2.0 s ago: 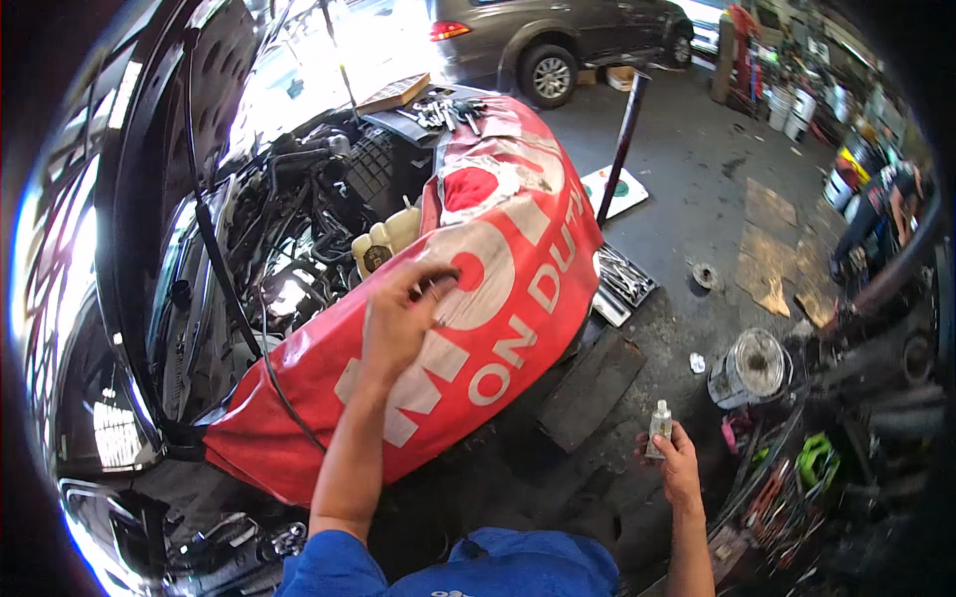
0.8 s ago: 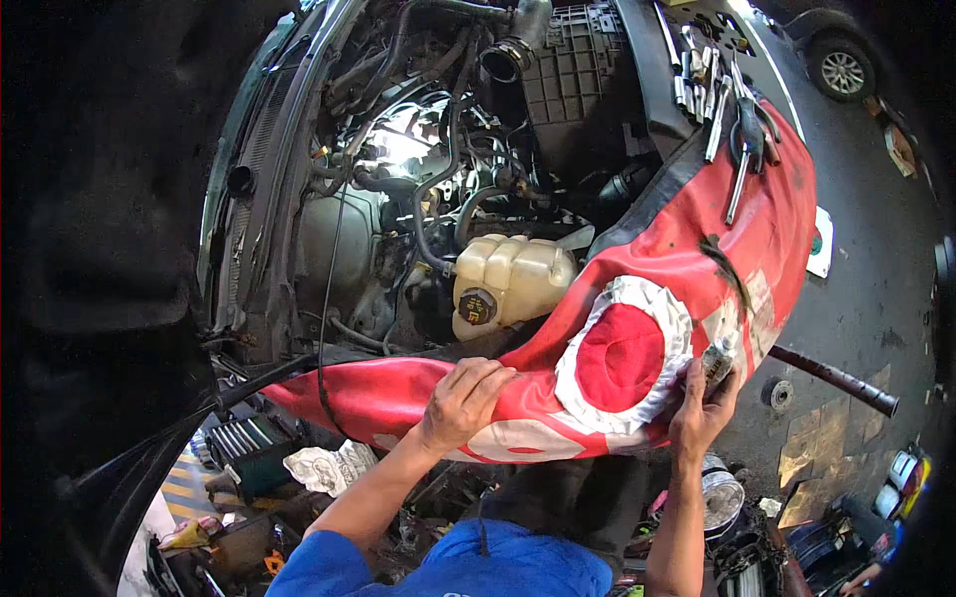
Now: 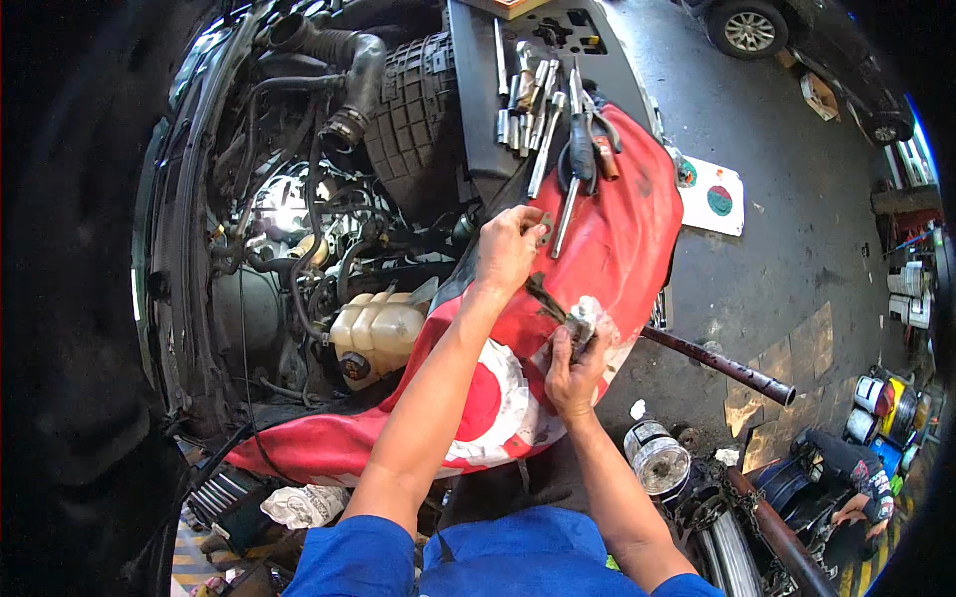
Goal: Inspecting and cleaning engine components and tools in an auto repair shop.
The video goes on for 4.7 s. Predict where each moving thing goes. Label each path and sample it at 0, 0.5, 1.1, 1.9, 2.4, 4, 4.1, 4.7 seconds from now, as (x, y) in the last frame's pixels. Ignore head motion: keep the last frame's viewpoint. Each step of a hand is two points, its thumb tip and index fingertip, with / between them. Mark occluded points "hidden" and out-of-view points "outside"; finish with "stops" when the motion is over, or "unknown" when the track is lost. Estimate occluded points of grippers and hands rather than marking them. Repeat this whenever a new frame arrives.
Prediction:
small clear plastic bottle: (578, 328) (551, 327) (477, 431) (488, 443) (485, 441) (644, 450) (643, 449) (608, 422)
small metal gasket: (545, 230) (541, 322) hidden hidden hidden hidden hidden (552, 238)
left hand: (543, 227)/(540, 220) (540, 324)/(543, 302) (447, 439)/(447, 429) (453, 448)/(450, 437) (453, 453)/(447, 438) (567, 224)/(558, 214) (570, 221)/(561, 210) (520, 398)/(519, 384)
right hand: (563, 330)/(579, 319) (543, 333)/(549, 317) (476, 443)/(477, 426) (485, 457)/(488, 431) (487, 456)/(491, 435) (640, 456)/(634, 438) (640, 456)/(633, 439) (610, 432)/(601, 410)

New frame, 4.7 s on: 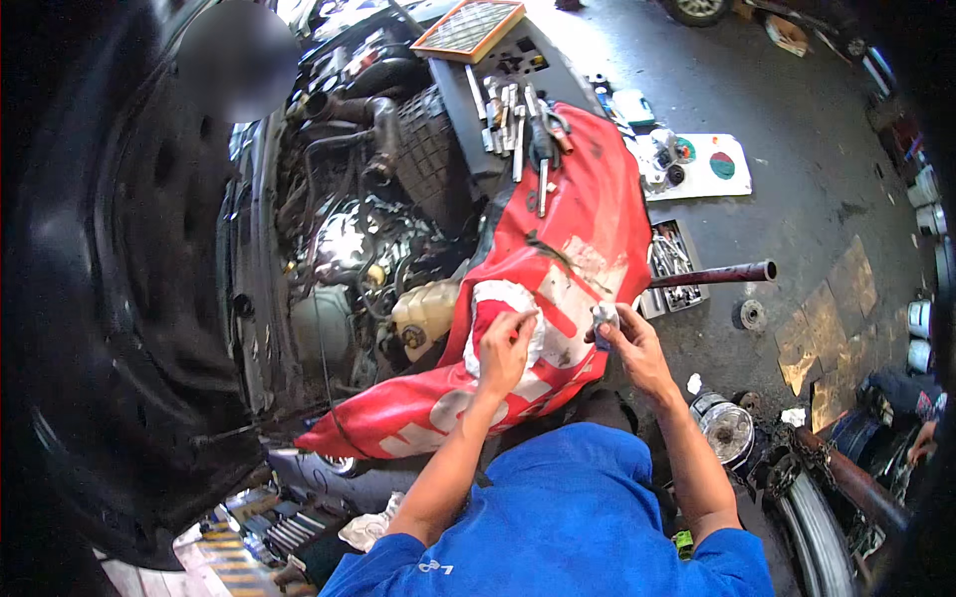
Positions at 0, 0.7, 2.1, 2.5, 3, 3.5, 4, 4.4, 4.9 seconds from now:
small clear plastic bottle: (603, 321) (514, 352) (523, 356) (523, 357) (521, 356) (525, 327) (439, 247) (440, 252) (465, 262)
left hand: (533, 320)/(533, 312) (477, 378)/(472, 348) (499, 377)/(496, 345) (503, 377)/(499, 346) (501, 374)/(497, 345) (439, 376)/(430, 352) (350, 326)/(347, 321) (356, 293)/(354, 287) (375, 272)/(377, 264)
right hand: (605, 326)/(597, 315) (513, 359)/(503, 340) (524, 362)/(513, 343) (526, 363)/(514, 347) (526, 362)/(513, 346) (523, 334)/(511, 324) (437, 256)/(436, 250) (451, 252)/(444, 244) (477, 261)/(459, 253)

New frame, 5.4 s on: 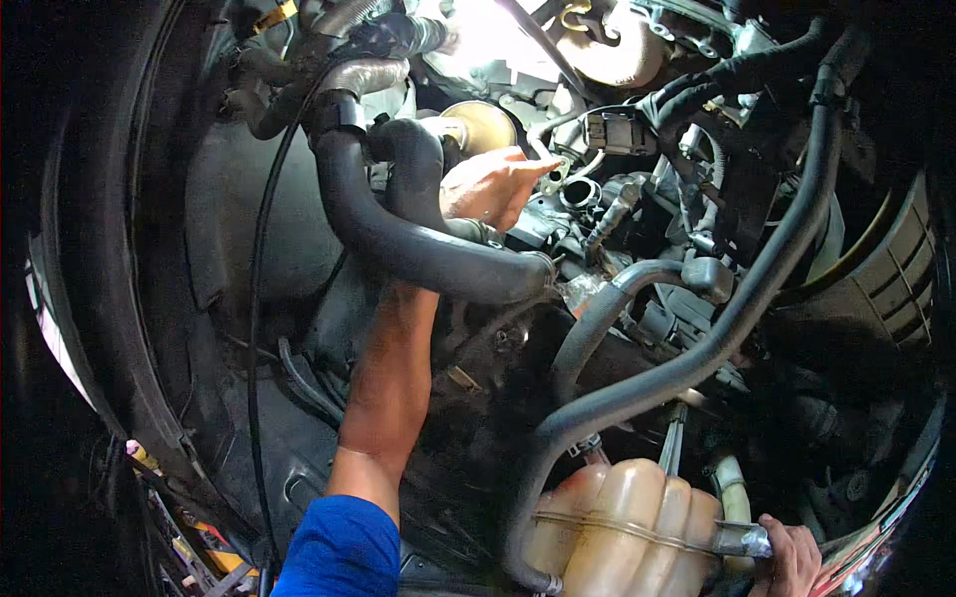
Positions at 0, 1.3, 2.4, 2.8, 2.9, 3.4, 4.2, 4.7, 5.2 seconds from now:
left hand: (525, 180)/(552, 160) (549, 184)/(559, 160) (554, 198)/(568, 180) (525, 183)/(547, 167) (528, 183)/(555, 169) (530, 179)/(558, 164) (515, 188)/(544, 164) (519, 185)/(543, 175) (527, 183)/(553, 173)

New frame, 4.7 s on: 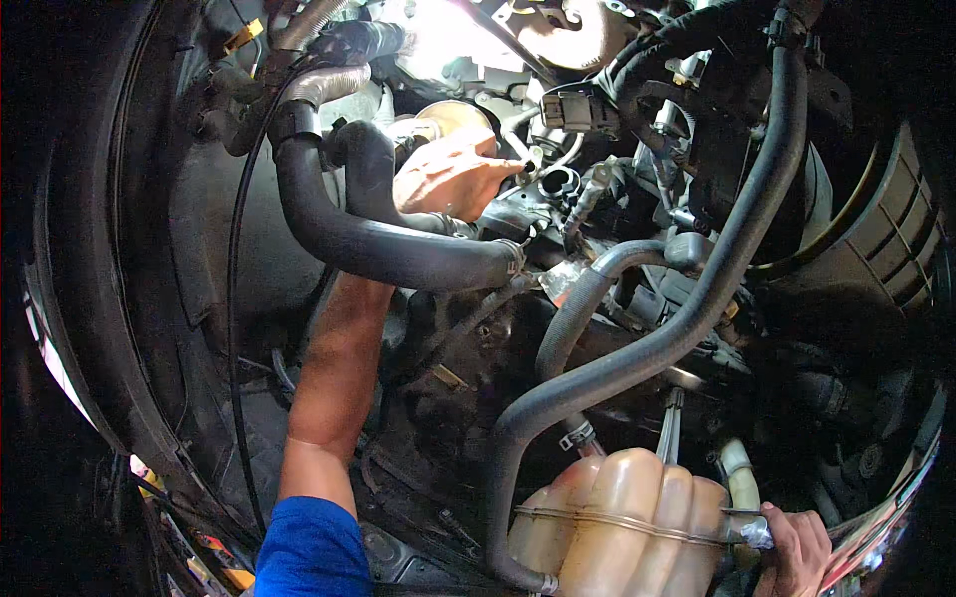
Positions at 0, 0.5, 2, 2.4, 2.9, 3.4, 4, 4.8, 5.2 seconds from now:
left hand: (496, 180)/(519, 168) (502, 177)/(528, 165) (502, 188)/(528, 177) (496, 193)/(530, 178) (485, 198)/(517, 163) (479, 193)/(513, 160) (490, 191)/(522, 168) (497, 196)/(526, 190) (494, 188)/(523, 179)

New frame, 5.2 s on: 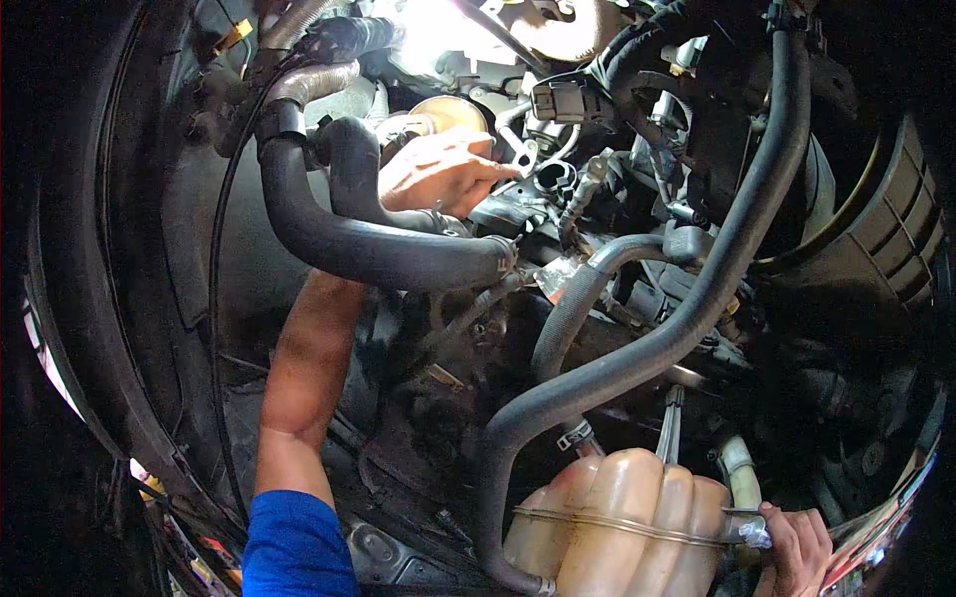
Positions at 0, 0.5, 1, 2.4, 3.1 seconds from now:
left hand: (483, 182)/(514, 172) (483, 186)/(513, 178) (473, 179)/(504, 169) (501, 155)/(522, 139) (497, 162)/(518, 150)

